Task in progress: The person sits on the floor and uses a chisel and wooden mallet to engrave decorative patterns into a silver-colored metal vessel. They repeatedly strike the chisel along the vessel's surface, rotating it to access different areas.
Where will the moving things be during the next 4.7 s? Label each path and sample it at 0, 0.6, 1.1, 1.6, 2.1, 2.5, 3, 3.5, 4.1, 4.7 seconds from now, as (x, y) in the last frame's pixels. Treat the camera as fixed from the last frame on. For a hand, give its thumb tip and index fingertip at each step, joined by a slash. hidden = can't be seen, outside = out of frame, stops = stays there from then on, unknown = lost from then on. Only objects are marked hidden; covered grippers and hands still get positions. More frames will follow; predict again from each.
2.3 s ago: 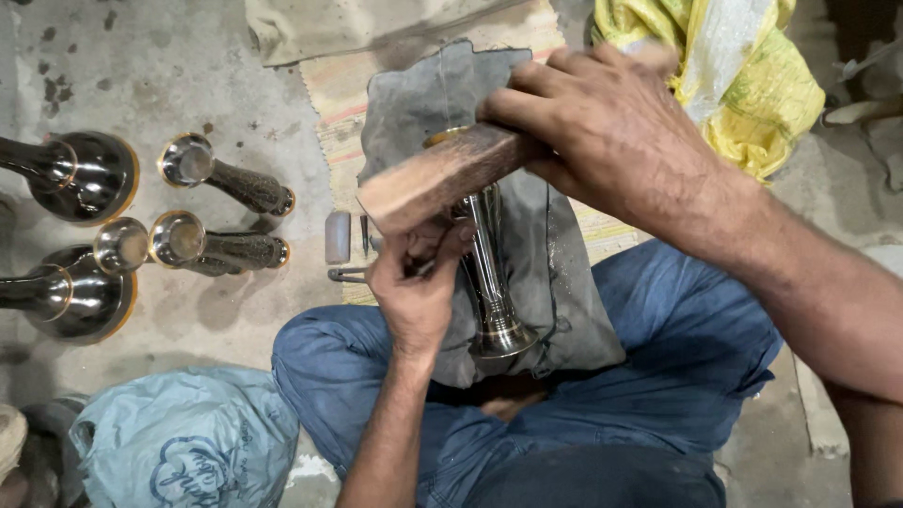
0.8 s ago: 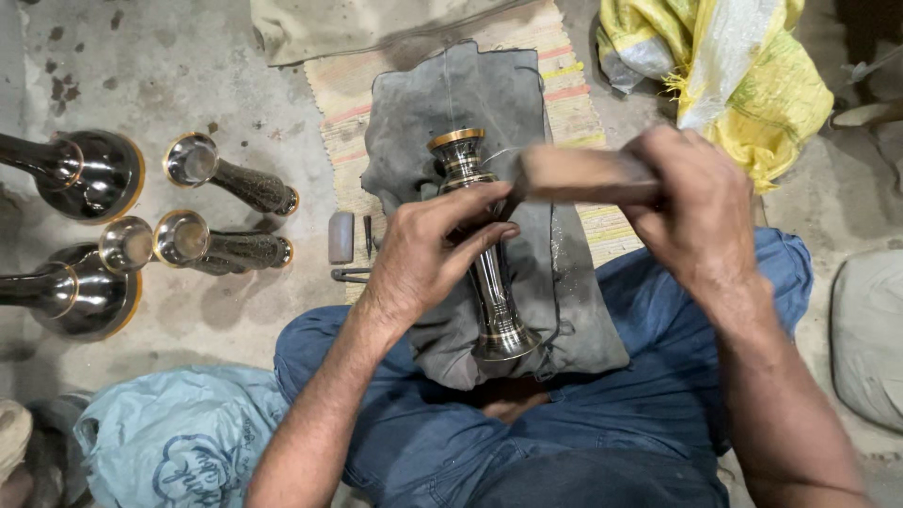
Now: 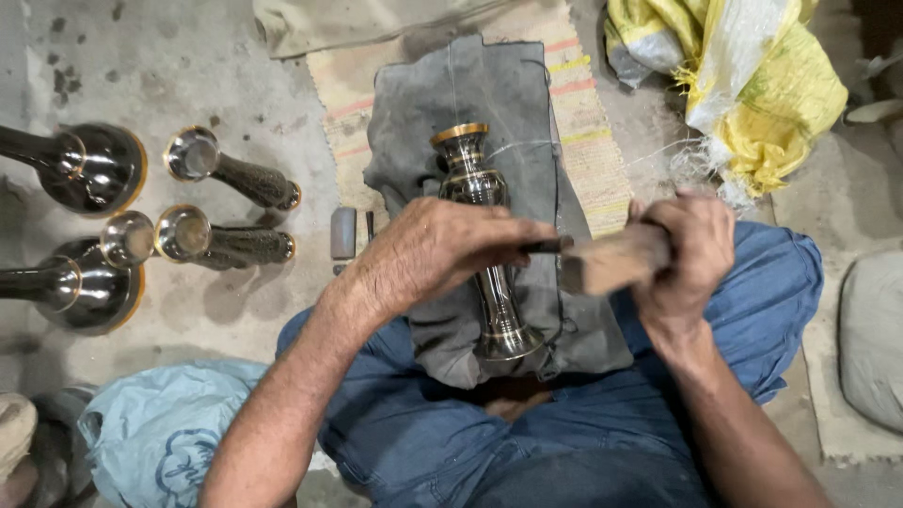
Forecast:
wooden block mallet: (632, 254) (624, 257) (636, 226) (658, 277) (628, 241) (596, 179) (532, 83) (535, 124) (552, 112) (664, 158)
metal engraving chisel: (533, 246) (530, 259) (518, 218) (544, 265) (504, 234) (472, 213) (445, 210) (465, 210) (483, 191) (539, 203)
left hand: (519, 264)/(551, 229) (494, 265)/(544, 245) (511, 247)/(528, 206) (506, 261)/(547, 249) (490, 254)/(514, 213) (472, 230)/(468, 195) (471, 218)/(445, 207) (486, 220)/(458, 198) (500, 217)/(484, 185) (539, 229)/(542, 183)
right hand: (625, 204)/(648, 214) (631, 217)/(655, 214) (635, 241)/(656, 197) (650, 221)/(679, 227) (631, 219)/(643, 201) (619, 195)/(630, 157) (561, 105)/(576, 67) (566, 131)/(580, 77) (597, 132)/(603, 76) (623, 190)/(649, 176)

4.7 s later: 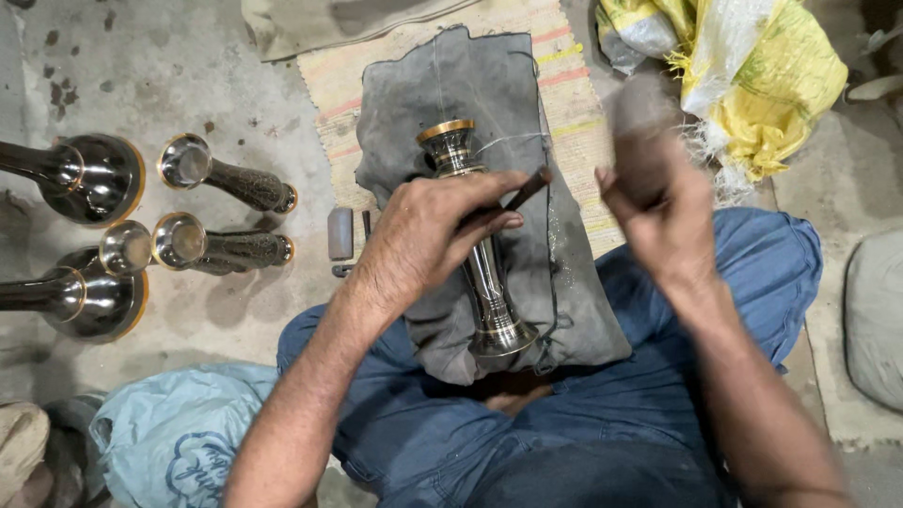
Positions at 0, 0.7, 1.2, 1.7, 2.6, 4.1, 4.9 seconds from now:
wooden block mallet: (646, 148) (615, 236) (679, 199) (647, 205) (622, 135) (544, 112) (612, 192)
metal engraving chisel: (518, 199) (528, 234) (521, 213) (523, 219) (478, 204) (447, 199) (515, 204)
left hand: (518, 225)/(521, 178) (507, 251)/(535, 220) (507, 234)/(532, 193) (505, 237)/(530, 199) (469, 232)/(471, 189) (475, 206)/(458, 177) (504, 228)/(525, 186)
right hand: (607, 182)/(632, 167) (612, 205)/(638, 207) (627, 187)/(657, 179) (631, 197)/(649, 191) (595, 171)/(618, 135) (572, 114)/(580, 69) (616, 193)/(644, 181)

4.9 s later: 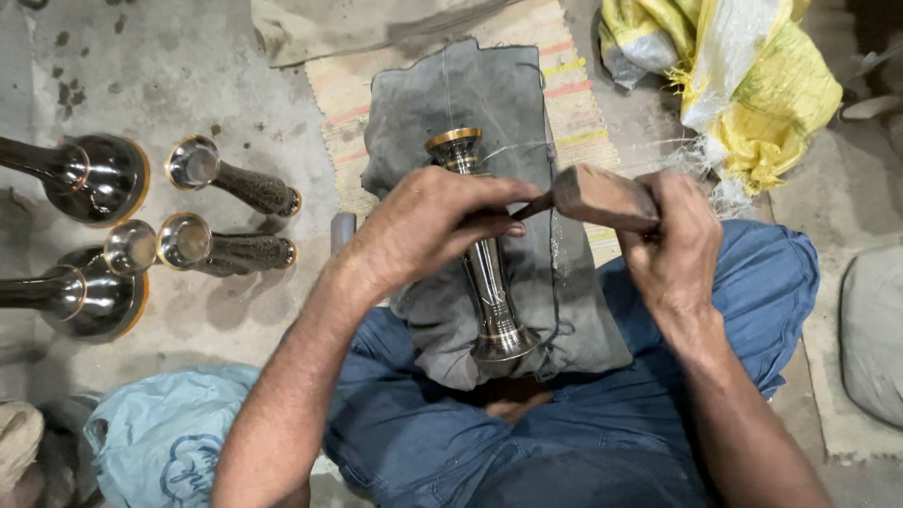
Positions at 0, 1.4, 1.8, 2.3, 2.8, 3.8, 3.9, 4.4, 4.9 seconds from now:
wooden block mallet: (618, 200) (581, 146) (496, 112) (421, 109) (453, 78) (647, 171) (609, 175) (653, 151) (603, 177)
metal engraving chisel: (526, 210) (468, 196) (416, 206) (419, 195) (448, 179) (522, 194) (523, 194) (510, 185) (498, 193)
left hand: (515, 233)/(536, 192) (470, 218)/(464, 175) (444, 203)/(423, 200) (450, 204)/(422, 193) (468, 198)/(438, 172) (515, 220)/(529, 174) (513, 222)/(527, 177) (498, 212)/(516, 169) (490, 215)/(505, 172)
right hand: (622, 202)/(650, 190) (595, 154)/(617, 111) (520, 109)/(513, 70) (461, 66)/(458, 43) (519, 85)/(523, 51) (620, 183)/(645, 161) (622, 186)/(644, 167) (633, 168)/(659, 154) (610, 163)/(638, 143)

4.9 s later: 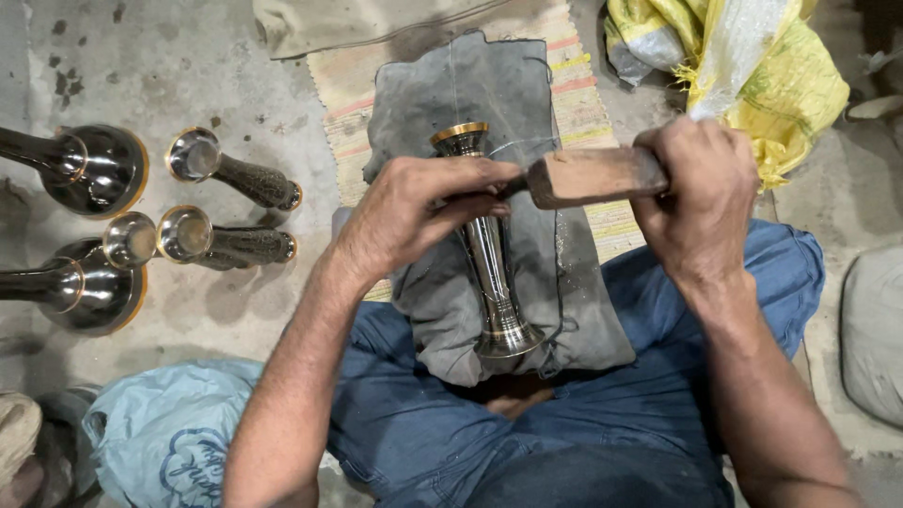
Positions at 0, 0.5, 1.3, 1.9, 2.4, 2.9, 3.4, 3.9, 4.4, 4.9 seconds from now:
wooden block mallet: (614, 174) (553, 109) (464, 141) (543, 101) (523, 111) (630, 32) (646, 87) (621, 154) (641, 142) (701, 143)
metal engraving chisel: (508, 189) (469, 172) (388, 187) (453, 169) (466, 181) (502, 152) (543, 144) (558, 167) (558, 155) (568, 180)
left hand: (499, 211)/(515, 168) (472, 200)/(465, 158) (414, 189)/(393, 165) (477, 182)/(444, 164) (487, 187)/(458, 167) (515, 177)/(492, 130) (546, 175)/(539, 127) (551, 192)/(561, 145) (547, 187)/(562, 138) (547, 202)/(574, 162)
right hand: (621, 160)/(651, 140) (577, 124)/(588, 82) (465, 212)/(478, 98) (570, 129)/(570, 55) (589, 75)/(599, 39) (616, 81)/(653, 31) (638, 141)/(657, 113) (622, 169)/(649, 150) (625, 161)/(656, 127) (646, 155)/(665, 154)

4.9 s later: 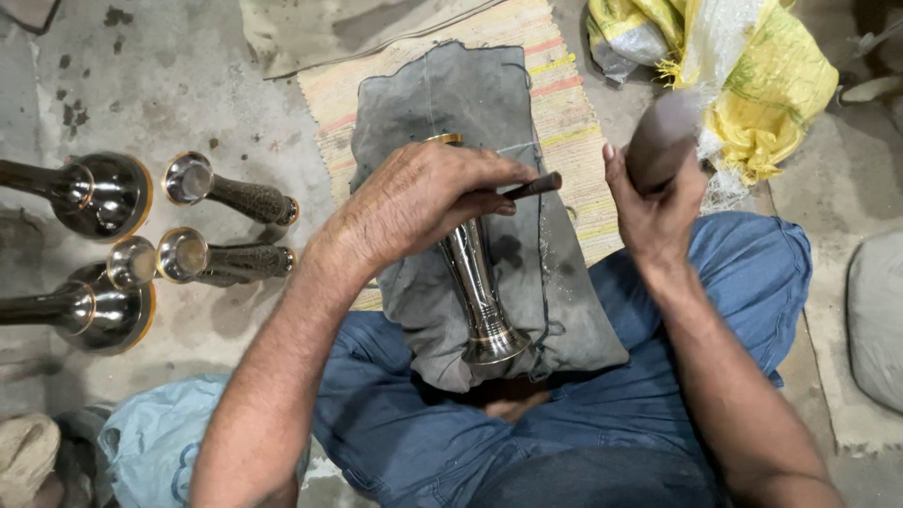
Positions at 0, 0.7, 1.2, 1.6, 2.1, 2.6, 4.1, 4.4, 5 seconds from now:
wooden block mallet: (663, 144) (560, 128) (463, 107) (374, 116) (387, 120) (501, 66) (575, 166) (539, 134) (401, 84)
metal engraving chisel: (525, 189) (462, 169) (390, 198) (373, 204) (392, 186) (419, 171) (465, 202) (437, 177) (378, 187)
left hand: (506, 212)/(530, 171) (465, 199)/(454, 150) (417, 203)/(393, 187) (398, 205)/(378, 209) (416, 197)/(391, 187) (434, 189)/(409, 152) (455, 220)/(473, 175) (437, 201)/(433, 151) (406, 201)/(384, 182)
right hand: (612, 157)/(629, 156) (581, 142)/(593, 110) (503, 91)/(497, 60) (422, 60)/(405, 51) (456, 79)/(444, 64) (529, 116)/(540, 64) (582, 145)/(603, 135) (566, 148)/(583, 115) (457, 66)/(446, 47)

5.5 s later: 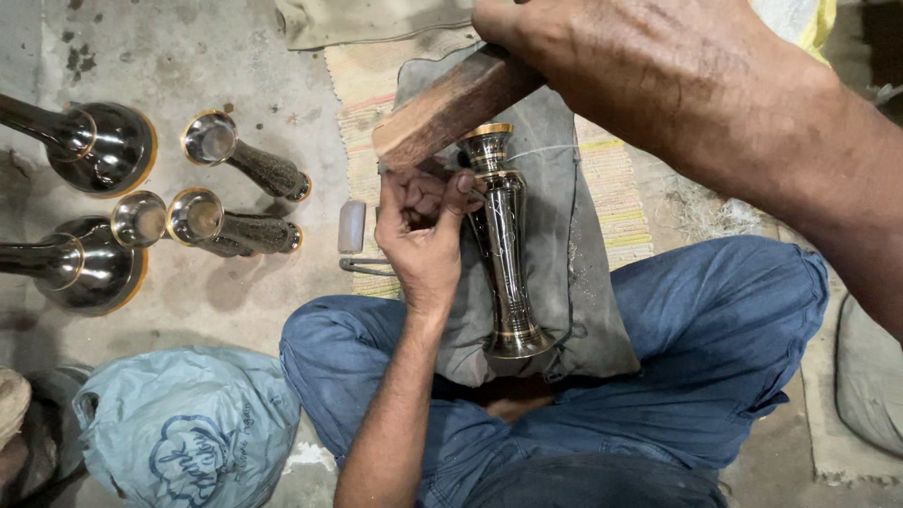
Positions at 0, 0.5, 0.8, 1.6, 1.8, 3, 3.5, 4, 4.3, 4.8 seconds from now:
wooden block mallet: (483, 90) (533, 63) (558, 92) (460, 113) (481, 136) (496, 147) (557, 148) (604, 188) (596, 171) (647, 183)
metal engraving chisel: (443, 171) (474, 146) (485, 168) (391, 181) (372, 213) (476, 234) (496, 248) (510, 239) (518, 234) (545, 227)
slender silver vase with gold rim: (502, 241) (502, 241) (502, 241) (501, 243) (505, 243) (518, 250) stops
left hand: (463, 179)/(439, 168) (485, 177)/(477, 136) (484, 184)/(494, 145) (409, 183)/(394, 163) (387, 213)/(372, 197) (495, 246)/(471, 217) (517, 255)/(488, 236) (524, 259)/(498, 250) (535, 253)/(510, 233) (563, 248)/(546, 209)
right hand: (528, 46)/(531, 31) (589, 76)/(596, 32) (587, 80)/(603, 37) (484, 183)/(527, 104) (474, 201)/(491, 97) (495, 218)/(506, 122) (582, 189)/(590, 122) (628, 168)/(633, 143) (641, 174)/(656, 133) (668, 201)/(689, 161)

